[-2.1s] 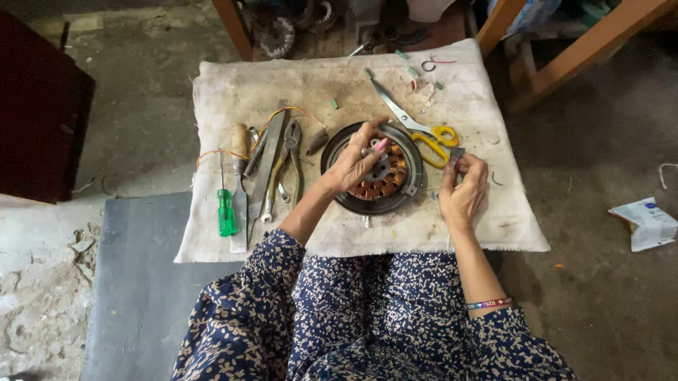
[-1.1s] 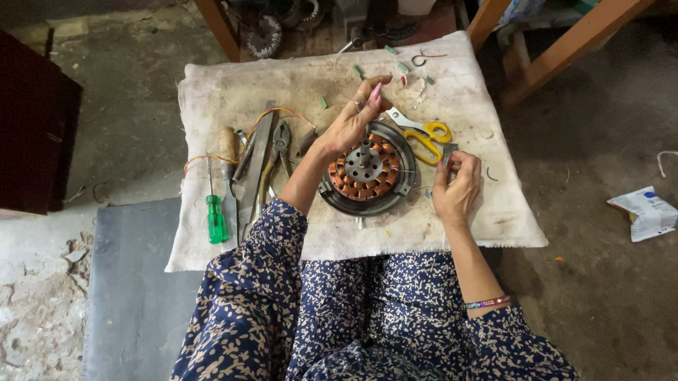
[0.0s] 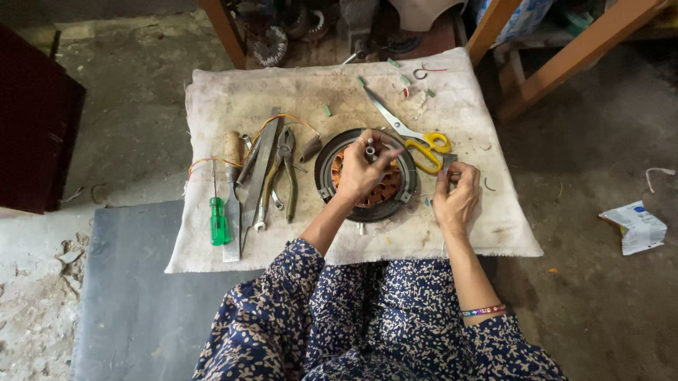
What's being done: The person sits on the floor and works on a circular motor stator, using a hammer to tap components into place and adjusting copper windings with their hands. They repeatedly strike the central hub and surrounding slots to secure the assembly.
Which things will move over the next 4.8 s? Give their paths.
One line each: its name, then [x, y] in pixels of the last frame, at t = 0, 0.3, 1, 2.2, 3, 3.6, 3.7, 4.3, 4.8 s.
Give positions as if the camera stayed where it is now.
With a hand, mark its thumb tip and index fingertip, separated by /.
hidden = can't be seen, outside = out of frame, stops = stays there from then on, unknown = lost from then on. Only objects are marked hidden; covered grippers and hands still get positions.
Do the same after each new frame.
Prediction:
red and silver hammer head: [449, 173] [449, 175] [444, 185] [335, 79] [305, 133] hidden [391, 52] [464, 62] hidden
left hand: [398, 152]/[391, 145] [388, 146]/[385, 144] [387, 145]/[386, 149] [398, 150]/[377, 160] [399, 150]/[383, 157] [400, 157]/[383, 165] [399, 155]/[382, 163] [398, 148]/[378, 155] [398, 145]/[387, 152]
right hand: [441, 174]/[452, 168] [442, 174]/[454, 168] [439, 179]/[445, 185] [397, 80]/[416, 65] [359, 116]/[382, 85] [399, 96]/[403, 93] [444, 75]/[448, 66] [480, 87]/[483, 66] [412, 97]/[413, 84]

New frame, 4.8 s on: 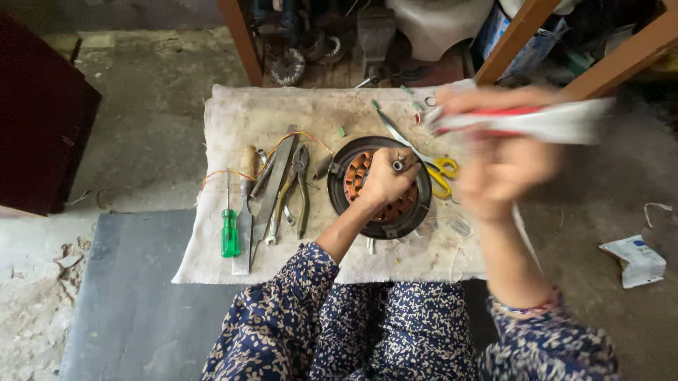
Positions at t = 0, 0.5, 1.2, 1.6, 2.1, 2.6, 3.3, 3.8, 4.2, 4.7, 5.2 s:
red and silver hammer head: [516, 120] [483, 173] [454, 215] [454, 215] [454, 215] [454, 215] [454, 215] [454, 215] hidden hidden hidden
left hand: [418, 165]/[406, 171] [412, 160]/[392, 170] [408, 193]/[401, 166] [371, 194]/[376, 143] [387, 187]/[384, 157] [381, 183]/[378, 157] [379, 182]/[375, 158] [384, 187]/[382, 164] [378, 161]/[386, 154] [387, 166]/[388, 158] [387, 167]/[391, 160]
right hand: [454, 121]/[452, 109] [472, 172]/[479, 170] [420, 172]/[417, 150] [387, 169]/[377, 162] [385, 171]/[378, 167] [385, 163]/[379, 162] [380, 172]/[378, 160] [379, 170]/[386, 162] [382, 159]/[386, 159] [387, 158]/[391, 161] [404, 160]/[400, 160]

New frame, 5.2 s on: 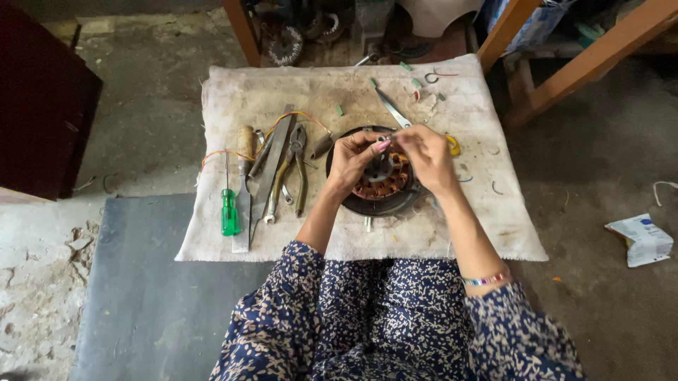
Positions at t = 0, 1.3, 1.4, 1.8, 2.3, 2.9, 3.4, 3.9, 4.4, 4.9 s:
red and silver hammer head: hidden [434, 117] [429, 108] [478, 102] [459, 140] [457, 138] [419, 93] [406, 112] [404, 121] [447, 131]
left hand: [385, 143]/[389, 136] [331, 158]/[331, 144] stops
right hand: [402, 135]/[399, 135] [441, 111]/[439, 108] [442, 93]/[434, 99] [501, 89]/[488, 93] [454, 153]/[469, 145] [473, 119]/[463, 124] [429, 78]/[419, 88] [414, 91]/[408, 99] [417, 99]/[409, 108] [454, 114]/[446, 119]

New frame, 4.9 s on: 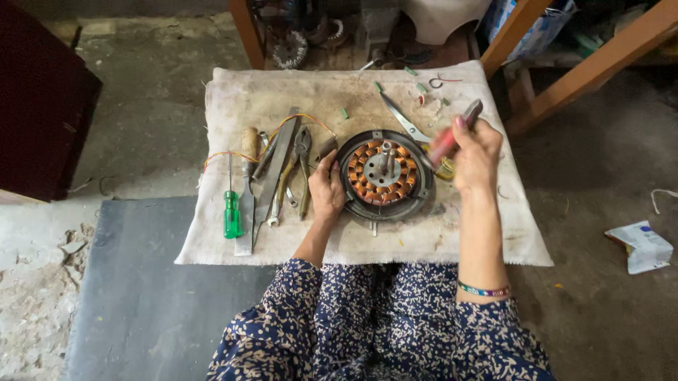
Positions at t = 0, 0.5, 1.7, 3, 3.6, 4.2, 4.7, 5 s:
red and silver hammer head: [452, 135] [444, 177] hidden [440, 209] [437, 201] [443, 194] [466, 194] [479, 183]
small metal punch rod: [391, 162] [391, 162] [398, 156] [397, 153] [400, 153] stops
left hand: [335, 162]/[334, 151] [337, 169]/[334, 152] [334, 171]/[333, 155] [398, 169]/[407, 139] [401, 167]/[414, 154] [406, 160]/[411, 152] [413, 161]/[421, 156] [411, 159]/[416, 149]
right hand: [458, 120]/[450, 124] [438, 171]/[451, 165] [395, 148]/[399, 145] [401, 159]/[405, 149] [429, 207]/[440, 181] [442, 201]/[442, 189] [467, 207]/[457, 190] [464, 188]/[469, 178]

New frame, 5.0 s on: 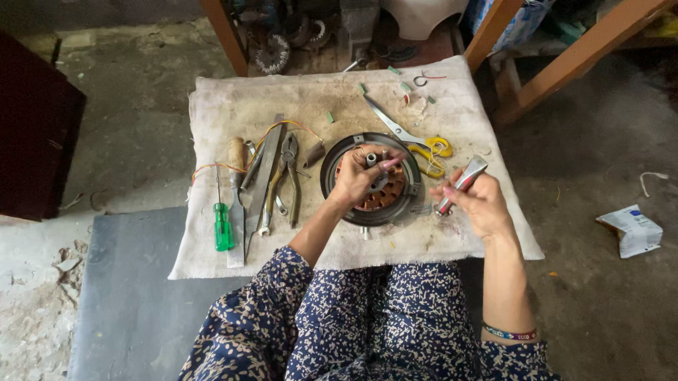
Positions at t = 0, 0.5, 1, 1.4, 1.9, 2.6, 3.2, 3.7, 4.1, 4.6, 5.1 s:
red and silver hammer head: [461, 185] [454, 152] [396, 128] [399, 125] [410, 120] [399, 125] [398, 124] [387, 123] [509, 60] [426, 100] [396, 115]
left hand: [392, 165]/[397, 155] [393, 166]/[399, 159] [388, 166]/[390, 156] [395, 165]/[396, 157] [397, 159]/[397, 161] [402, 169]/[401, 163] [405, 172]/[383, 169] [399, 167]/[394, 166] [401, 165]/[382, 163] [403, 166]/[384, 166] [399, 173]/[379, 170]
right hand: [447, 191]/[451, 180] [444, 148]/[444, 146] [383, 126]/[394, 119] [390, 126]/[402, 118] [398, 119]/[412, 109] [388, 126]/[402, 111] [390, 124]/[404, 112] [379, 123]/[394, 113] [473, 90]/[472, 72] [414, 102]/[426, 85] [384, 114]/[393, 110]

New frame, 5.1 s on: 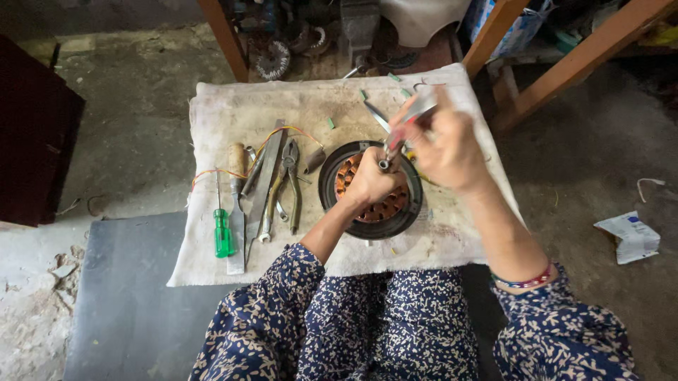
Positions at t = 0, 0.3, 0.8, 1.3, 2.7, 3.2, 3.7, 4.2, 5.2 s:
red and silver hammer head: [409, 122] [443, 126] [456, 116] [435, 208] [431, 218] [431, 218] hidden hidden hidden
left hand: [404, 178]/[385, 175] [406, 175]/[389, 176] [402, 170]/[382, 169] [400, 177]/[380, 174] [331, 175]/[331, 166] [367, 175]/[358, 156] [373, 167]/[373, 152] [379, 164]/[377, 159] [378, 157]/[378, 160]
right hand: [394, 120]/[402, 116] [411, 141]/[417, 123] [440, 126]/[442, 120] [429, 204]/[441, 199] [374, 172]/[373, 163] [377, 164]/[374, 159] [381, 157]/[377, 152] [386, 157]/[381, 152] [391, 152]/[390, 146]

